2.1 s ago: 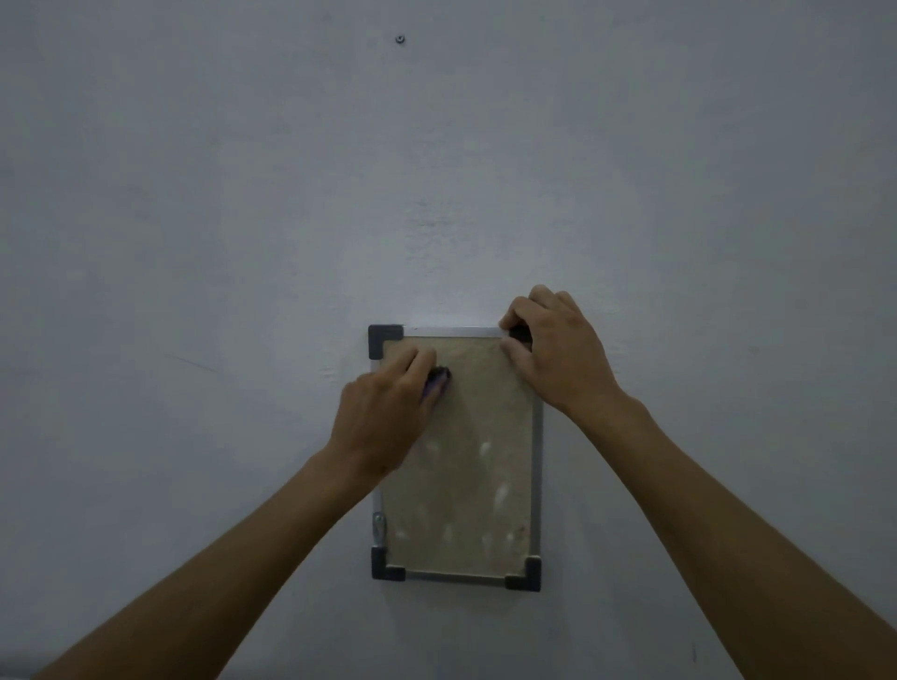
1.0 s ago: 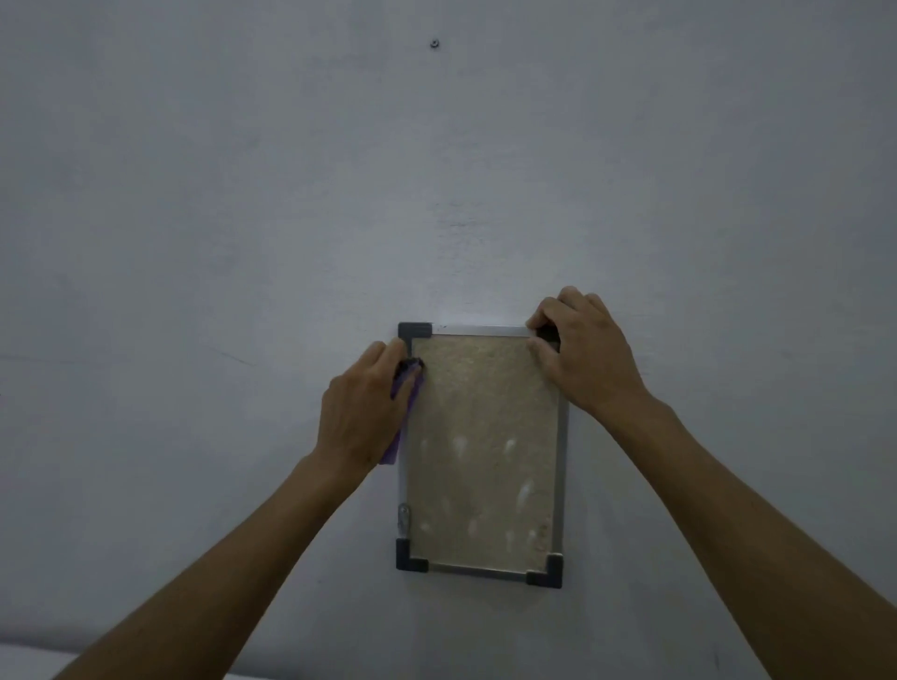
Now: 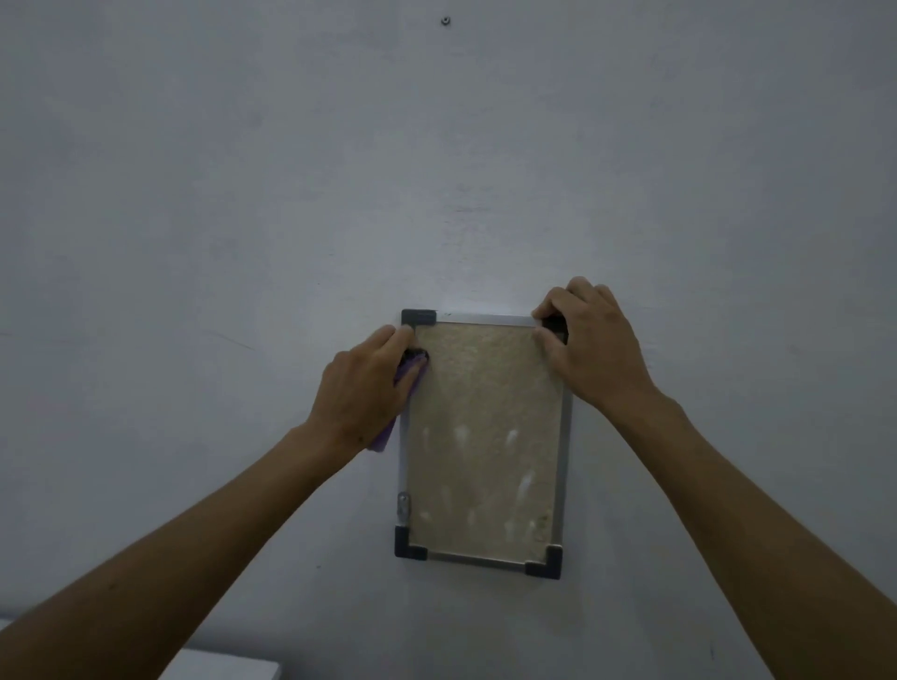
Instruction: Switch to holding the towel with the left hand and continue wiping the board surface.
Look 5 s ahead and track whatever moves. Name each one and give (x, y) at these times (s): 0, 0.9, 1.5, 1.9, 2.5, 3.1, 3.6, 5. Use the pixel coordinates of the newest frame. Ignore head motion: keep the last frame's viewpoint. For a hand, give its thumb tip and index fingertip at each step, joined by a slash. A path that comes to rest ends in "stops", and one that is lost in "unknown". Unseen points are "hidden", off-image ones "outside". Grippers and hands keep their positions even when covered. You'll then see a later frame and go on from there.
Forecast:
purple towel bunched with a black marker: (405, 381) (420, 401) (420, 392) (441, 403) (484, 402) (494, 395) (498, 387) (550, 360)
left hand: (424, 358)/(409, 356) (430, 367)/(415, 373) (424, 355)/(411, 361) (433, 369)/(424, 384) (477, 373)/(468, 381) (491, 366)/(478, 373) (496, 359)/(485, 367) (553, 334)/(537, 342)
right hand: (538, 326)/(543, 315) (539, 326)/(543, 315) (539, 327)/(543, 314) (539, 326)/(542, 315) (540, 326)/(543, 315) (552, 323)/(540, 315) (565, 327)/(541, 314) (580, 325)/(562, 311)

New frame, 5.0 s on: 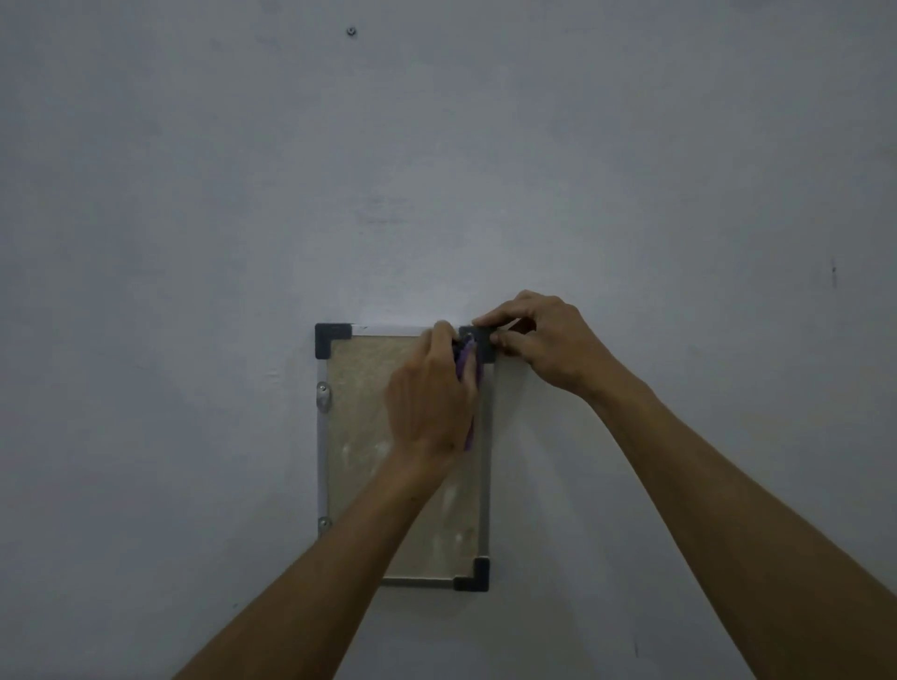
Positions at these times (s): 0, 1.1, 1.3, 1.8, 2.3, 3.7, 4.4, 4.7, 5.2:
purple towel bunched with a black marker: (467, 370) (465, 387) (405, 348) (336, 414) (333, 401) (334, 430) (326, 454) (329, 458) (328, 437)
left hand: (468, 344)/(454, 352) (473, 376)/(456, 378) (406, 329)/(389, 344) (338, 385)/(322, 391) (342, 371)/(324, 378) (346, 420)/(330, 416) (341, 437)/(328, 427) (340, 439)/(325, 440) (345, 410)/(329, 412)
right hand: (496, 334)/(479, 321) (495, 334)/(480, 321) (485, 332)/(477, 323) (460, 327)/(483, 329) stops

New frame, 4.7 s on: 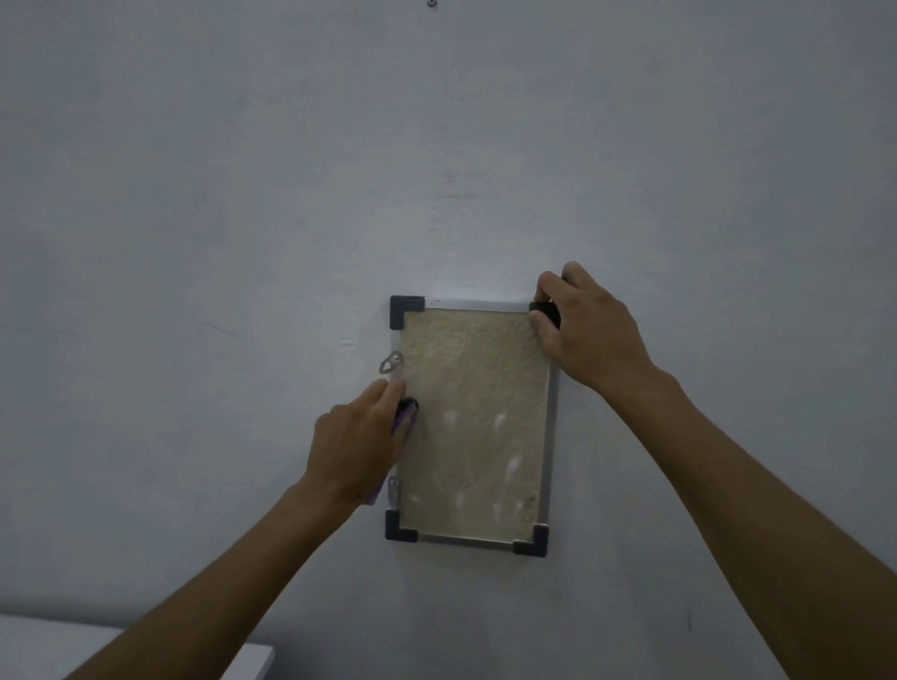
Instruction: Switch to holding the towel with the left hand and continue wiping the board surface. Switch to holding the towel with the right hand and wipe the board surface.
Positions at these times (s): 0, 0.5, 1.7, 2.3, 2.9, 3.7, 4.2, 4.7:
purple towel bunched with a black marker: (402, 422) (401, 402) (479, 431) (441, 389) (448, 388) (431, 397) (478, 396) (498, 401)
left hand: (413, 404)/(398, 405) (418, 378)/(402, 379) (384, 418)/(385, 414) (396, 398)/(386, 358) (407, 336)/(422, 289) (408, 339)/(421, 289) (411, 343)/(419, 290) (416, 345)/(418, 293)
right hand: (533, 307)/(546, 303) (532, 306)/(546, 300) (460, 389)/(474, 385) (426, 391)/(442, 374) (440, 386)/(457, 371) (423, 391)/(442, 382) (472, 384)/(497, 383) (499, 389)/(523, 393)

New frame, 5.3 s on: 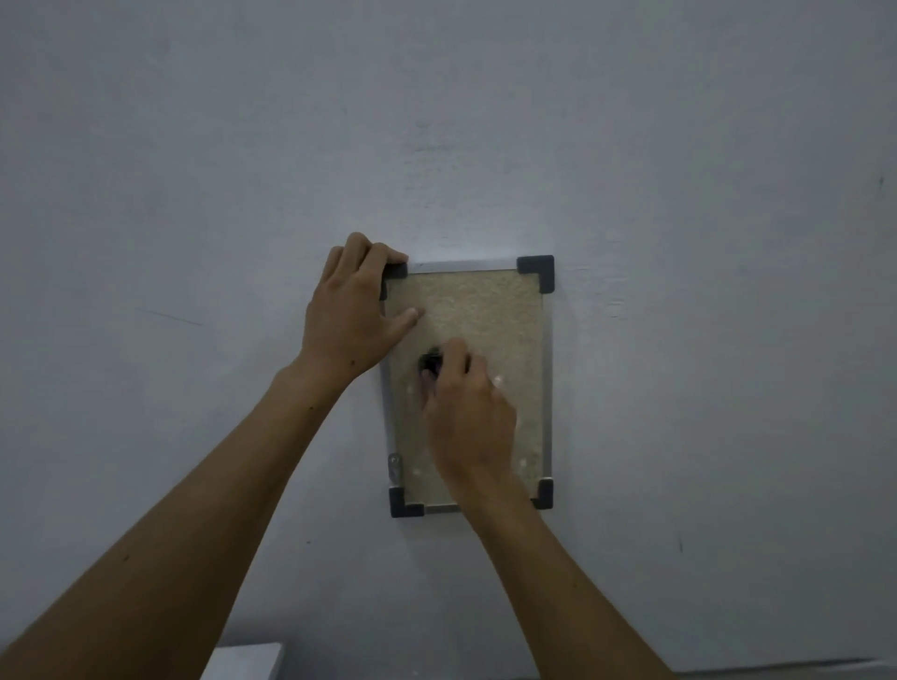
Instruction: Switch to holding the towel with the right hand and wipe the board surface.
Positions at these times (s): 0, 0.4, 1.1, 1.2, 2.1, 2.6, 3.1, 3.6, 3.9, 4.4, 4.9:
purple towel bunched with a black marker: (432, 370) (430, 369) (513, 372) (473, 375) (520, 383) (535, 346) (523, 363) (536, 346) (546, 351) (521, 378) (505, 381)
left hand: (418, 312)/(399, 262) (419, 306)/(410, 257) (418, 307)/(410, 258) (416, 308)/(408, 259) (419, 305)/(410, 258) (414, 311)/(412, 267) (415, 307)/(438, 252) (439, 314)/(440, 255) stops
right hand: (427, 366)/(447, 357) (428, 366)/(446, 358) (509, 361)/(531, 361) (469, 367)/(487, 361) (517, 376)/(532, 366) (527, 337)/(542, 329) (518, 377)/(516, 358) (537, 351)/(537, 331) (542, 352)/(548, 335) (523, 377)/(533, 367) (502, 382)/(513, 371)

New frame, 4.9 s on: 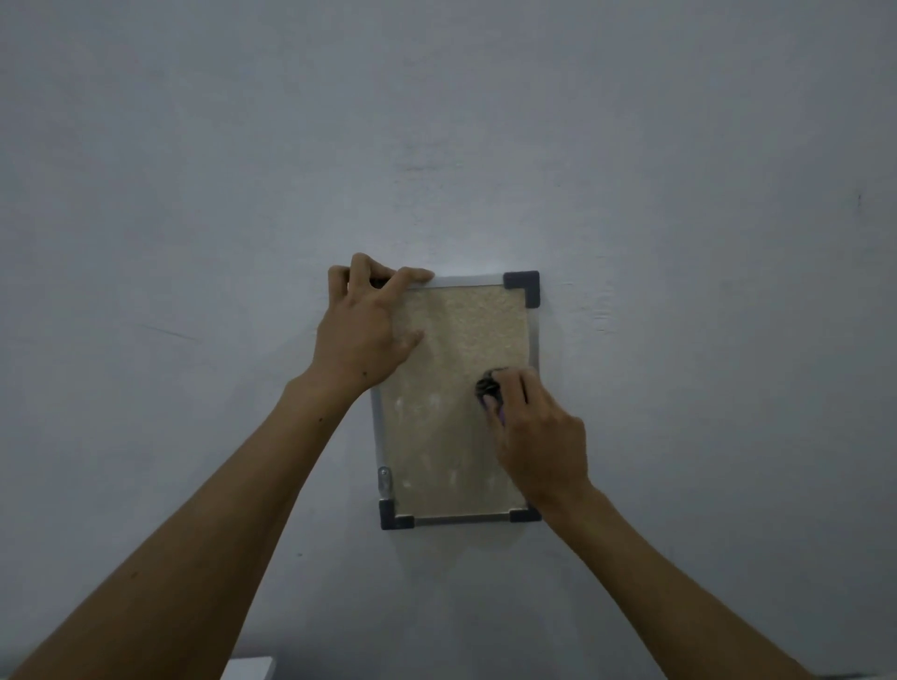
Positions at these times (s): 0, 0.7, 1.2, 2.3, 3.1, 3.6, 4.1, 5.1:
purple towel bunched with a black marker: (492, 394) (498, 388) (493, 400) (499, 416) (511, 412) (533, 394) (471, 422) (467, 428)
right hand: (488, 395)/(500, 384) (499, 388)/(510, 375) (494, 402)/(503, 392) (498, 418)/(508, 408) (512, 417)/(522, 404) (527, 386)/(545, 379) (474, 424)/(479, 414) (477, 445)/(459, 426)

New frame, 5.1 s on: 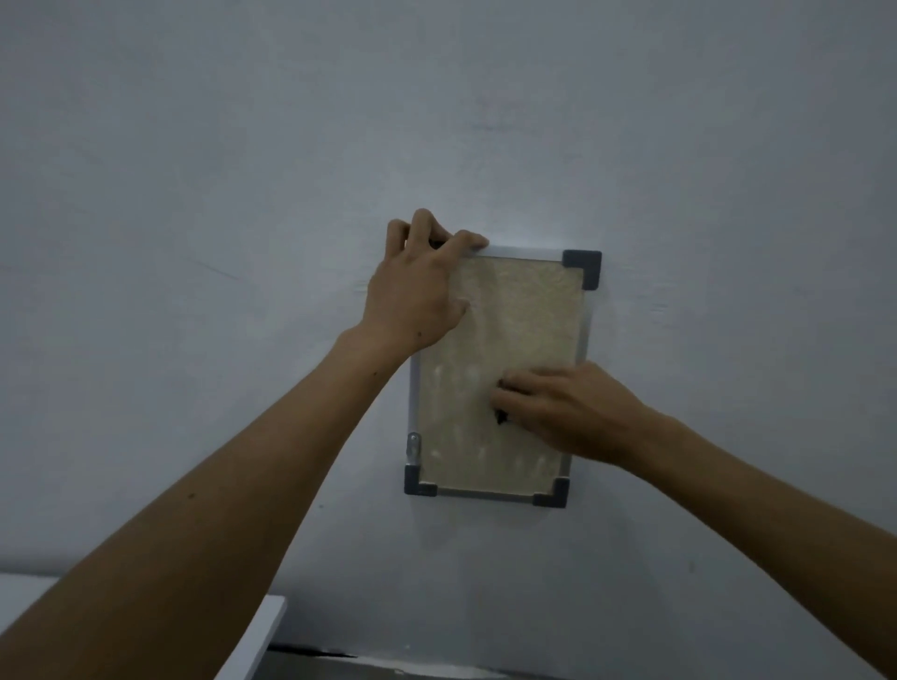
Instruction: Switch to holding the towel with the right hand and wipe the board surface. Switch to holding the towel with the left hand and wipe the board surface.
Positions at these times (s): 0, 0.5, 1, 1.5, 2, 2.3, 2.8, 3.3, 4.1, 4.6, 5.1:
purple towel bunched with a black marker: (503, 404) (496, 389) (493, 388) (482, 389) (497, 396) (495, 390) (487, 401) (540, 430) (439, 456) (388, 405) (394, 412)
left hand: (471, 297)/(477, 236) (468, 297)/(477, 236) (465, 293)/(476, 235) (465, 295)/(477, 236) (460, 297)/(469, 235) (441, 295)/(447, 232) (431, 287)/(441, 234) (428, 301)/(437, 234) (458, 390)/(469, 401) (390, 346)/(417, 344) (421, 361)/(424, 334)
right hand: (511, 423)/(496, 401) (488, 380)/(510, 379) (486, 374)/(510, 380) (475, 379)/(498, 379) (490, 386)/(512, 386) (490, 381)/(512, 383) (479, 393)/(501, 388) (529, 377)/(541, 390) (531, 343)/(489, 368) (565, 275)/(574, 248) (566, 257)/(563, 249)

